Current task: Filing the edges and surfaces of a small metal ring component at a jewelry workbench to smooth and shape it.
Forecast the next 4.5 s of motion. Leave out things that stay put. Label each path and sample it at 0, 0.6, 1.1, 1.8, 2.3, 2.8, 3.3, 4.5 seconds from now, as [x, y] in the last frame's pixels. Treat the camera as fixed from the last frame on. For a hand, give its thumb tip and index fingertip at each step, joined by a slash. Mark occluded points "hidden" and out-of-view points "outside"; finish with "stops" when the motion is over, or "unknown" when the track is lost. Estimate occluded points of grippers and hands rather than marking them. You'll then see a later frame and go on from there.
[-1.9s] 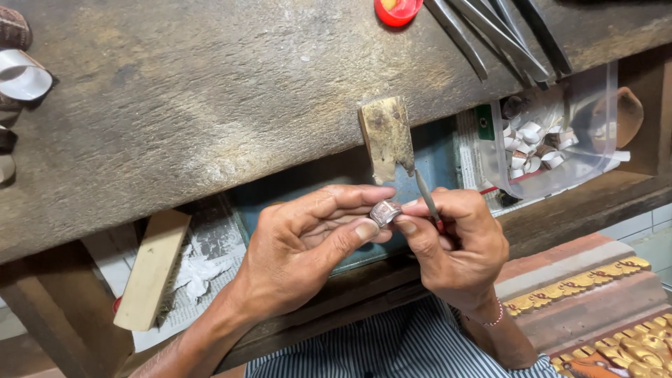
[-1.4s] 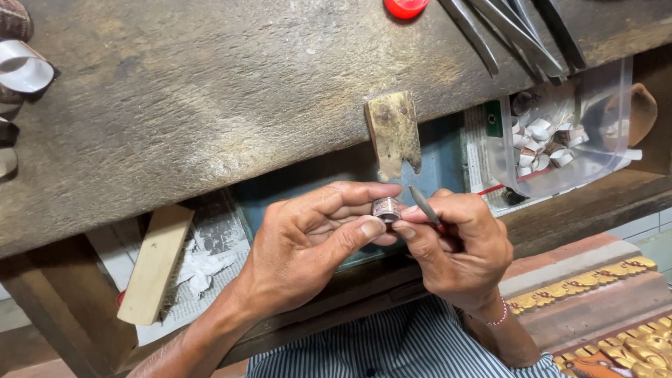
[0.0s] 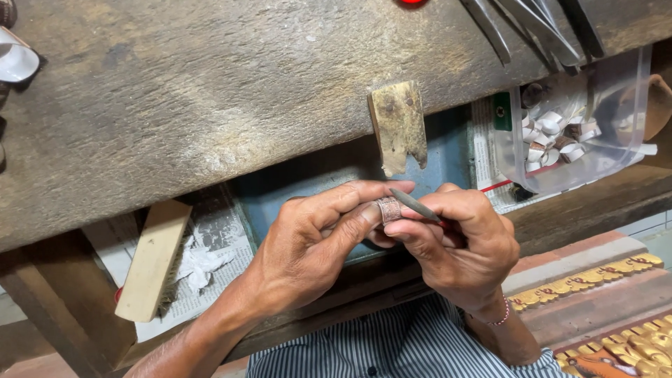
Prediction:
small patterned silver ring: [390, 209] [385, 205] [388, 203] [391, 201] [387, 186] [383, 185] stops
slim pointed metal hand file: [425, 211] [422, 203] [429, 199] [432, 198] [426, 182] [414, 193] [399, 187] [403, 188]
left hand: [379, 212]/[407, 192] [379, 215]/[392, 189] [385, 221]/[392, 186] [391, 217]/[390, 190] [381, 197]/[378, 177] [377, 191]/[370, 167] [376, 188]/[373, 168] [376, 189]/[372, 174]
right hand: [393, 227]/[417, 212] [402, 216]/[414, 203] [404, 216]/[415, 195] [414, 212]/[421, 192] [448, 212]/[452, 187] [467, 209]/[433, 198] [466, 202]/[417, 190] [465, 205]/[419, 191]

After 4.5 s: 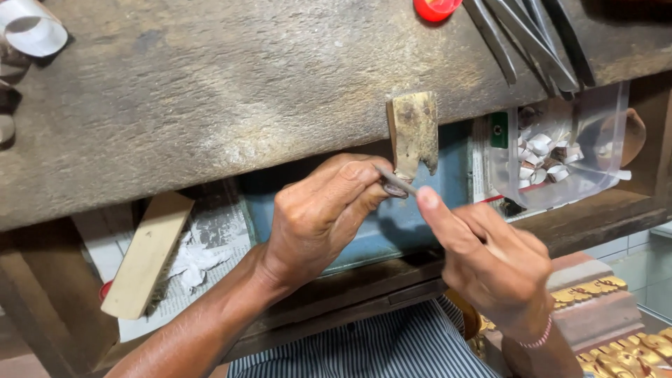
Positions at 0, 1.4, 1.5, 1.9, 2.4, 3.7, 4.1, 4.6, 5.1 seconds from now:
slim pointed metal hand file: [413, 191] [420, 201] [401, 187] [409, 190] [395, 170] [409, 192] [392, 173] [404, 174] [425, 197]
right hand: [470, 210]/[430, 195] [467, 215]/[438, 207] [457, 206]/[419, 194] [466, 212]/[424, 198] [461, 195]/[418, 178] [457, 204]/[430, 199] [460, 196]/[420, 179] [469, 199]/[429, 183] [482, 217]/[442, 205]

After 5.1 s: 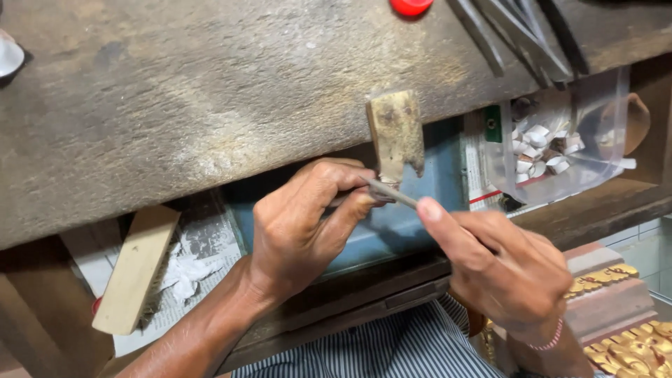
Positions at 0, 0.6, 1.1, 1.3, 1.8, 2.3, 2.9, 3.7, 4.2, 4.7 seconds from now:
small patterned silver ring: [383, 191] [385, 193] [381, 192] [384, 190] [385, 193] [386, 192] [387, 191] [406, 242] [390, 217] hidden
slim pointed metal hand file: [410, 202] [389, 194] [406, 192] [410, 205] [394, 193] [389, 187] [411, 158] [416, 214] [384, 228] [452, 211]
left hand: [372, 191]/[369, 187] [372, 193]/[371, 186] [374, 195]/[368, 187] [374, 192]/[369, 180] [375, 191]/[373, 184] [378, 193]/[369, 188] [381, 199]/[374, 188] [402, 247]/[407, 255] [370, 225]/[397, 225] [361, 236]/[361, 251]
right hand: [469, 220]/[427, 209] [443, 208]/[408, 202] [465, 215]/[426, 203] [453, 215]/[428, 212] [453, 206]/[416, 198] [450, 202]/[414, 191] [444, 188]/[438, 161] [432, 224]/[421, 215] [390, 232]/[402, 222] [451, 239]/[458, 265]

